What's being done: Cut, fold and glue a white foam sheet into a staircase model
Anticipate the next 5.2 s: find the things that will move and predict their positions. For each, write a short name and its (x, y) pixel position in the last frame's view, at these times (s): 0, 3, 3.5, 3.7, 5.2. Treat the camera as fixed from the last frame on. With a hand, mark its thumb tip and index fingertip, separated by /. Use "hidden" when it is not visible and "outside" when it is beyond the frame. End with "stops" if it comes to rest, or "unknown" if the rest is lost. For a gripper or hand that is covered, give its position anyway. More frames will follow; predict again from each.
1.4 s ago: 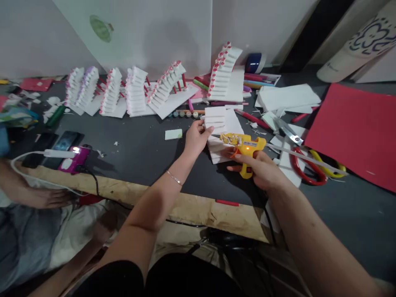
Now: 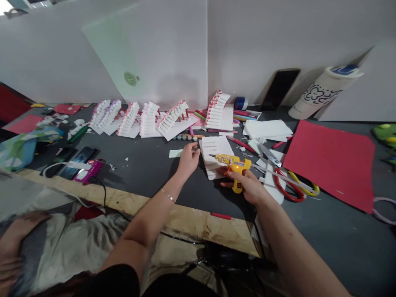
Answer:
yellow hot glue gun: (235, 167) (308, 172) (292, 169) (281, 172) (266, 174)
white foam staircase model: (215, 155) (209, 162) (205, 167) (199, 169) (199, 169)
left hand: (198, 150)/(198, 146) (230, 204)/(232, 190) (214, 212)/(219, 194) (204, 207)/(210, 194) (202, 205)/(208, 197)
right hand: (224, 171)/(223, 167) (297, 181)/(299, 179) (287, 177)/(284, 173) (275, 181)/(271, 179) unknown

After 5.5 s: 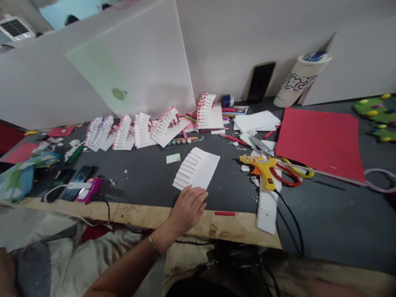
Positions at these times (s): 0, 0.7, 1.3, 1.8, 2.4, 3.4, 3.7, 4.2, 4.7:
short red stick: (225, 214) (225, 214) (223, 212) (215, 156) (213, 156) (214, 152) (204, 157) (195, 162) (199, 156)
left hand: (203, 203)/(208, 195) (191, 185)/(176, 163) (182, 183)/(172, 163) (193, 171)/(180, 149) (194, 166)/(185, 145) (194, 165)/(185, 145) (198, 160)/(194, 151) (196, 159)/(195, 157) (195, 157)/(192, 151)

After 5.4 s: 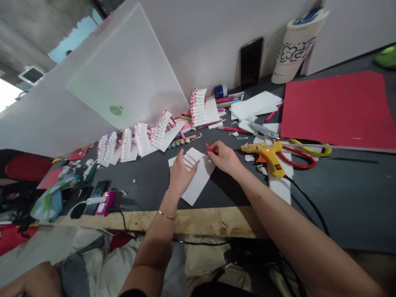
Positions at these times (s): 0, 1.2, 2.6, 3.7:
white foam staircase model: (196, 173) (194, 172) (188, 176) (188, 176)
short red stick: (209, 148) (205, 156) (230, 179) (212, 164)
scissors with red and yellow handles: (289, 147) (289, 147) (280, 143) (260, 146)
left hand: (195, 166)/(184, 150) (194, 164)/(180, 149) (235, 183)/(238, 183) (211, 164)/(217, 167)
right hand: (209, 154)/(210, 152) (208, 160)/(203, 159) (297, 154)/(303, 150) (264, 142)/(255, 132)

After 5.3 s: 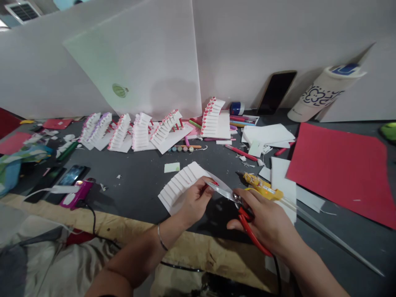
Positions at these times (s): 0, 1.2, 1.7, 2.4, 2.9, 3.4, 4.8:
short red stick: (211, 184) (211, 191) (212, 188) (207, 181) (215, 186) (216, 186) (208, 192)
scissors with red and yellow handles: (242, 210) (243, 212) (244, 216) (249, 207) (245, 210) (245, 211) (243, 216)
left hand: (213, 186)/(213, 191) (219, 191)/(218, 197) (221, 193)/(223, 199) (205, 181)/(204, 180) (214, 189)/(208, 188) (214, 189)/(208, 189) (217, 194)/(210, 196)
right hand: (228, 226)/(232, 194) (225, 218)/(230, 198) (228, 217)/(231, 202) (233, 208)/(240, 191) (229, 210)/(234, 192) (227, 212)/(234, 192) (229, 220)/(234, 201)

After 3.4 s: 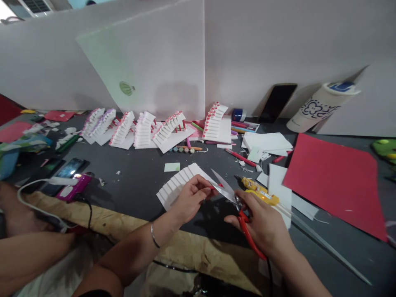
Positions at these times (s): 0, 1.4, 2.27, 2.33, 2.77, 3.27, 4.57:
white foam staircase model: (179, 186) (179, 186) (179, 186) (179, 186) (179, 186) (179, 186) (188, 190)
short red stick: (215, 186) (207, 192) (210, 191) (210, 191) (207, 189) (183, 184) (209, 176)
scissors with red and yellow handles: (242, 213) (240, 218) (240, 218) (240, 217) (268, 193) (270, 176) (273, 170)
left hand: (214, 189)/(207, 190) (217, 193)/(209, 196) (216, 195)/(212, 195) (216, 194)/(212, 194) (208, 188)/(208, 190) (184, 174)/(190, 178) (194, 177)/(192, 161)
right hand: (225, 213)/(232, 194) (227, 221)/(231, 203) (226, 219)/(229, 203) (226, 218)/(228, 203) (255, 191)/(259, 181) (264, 173)/(265, 168) (209, 179)/(205, 178)

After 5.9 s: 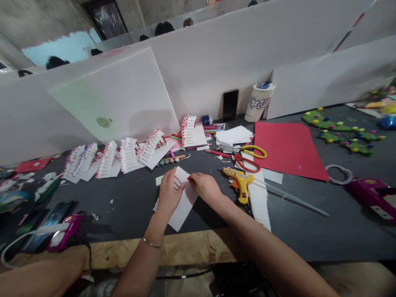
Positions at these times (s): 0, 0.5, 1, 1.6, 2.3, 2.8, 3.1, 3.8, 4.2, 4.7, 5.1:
left hand: (183, 182)/(176, 169) (183, 183)/(179, 169) (184, 184)/(181, 171) (167, 177)/(167, 168) (182, 201)/(170, 178) (180, 193)/(174, 176) stops
right hand: (192, 181)/(190, 183) (190, 182)/(187, 182) (191, 182)/(189, 183) (195, 184)/(193, 183) (193, 184)/(192, 183) (193, 182)/(193, 182) (199, 180)/(199, 182) (194, 185)/(193, 187) stops

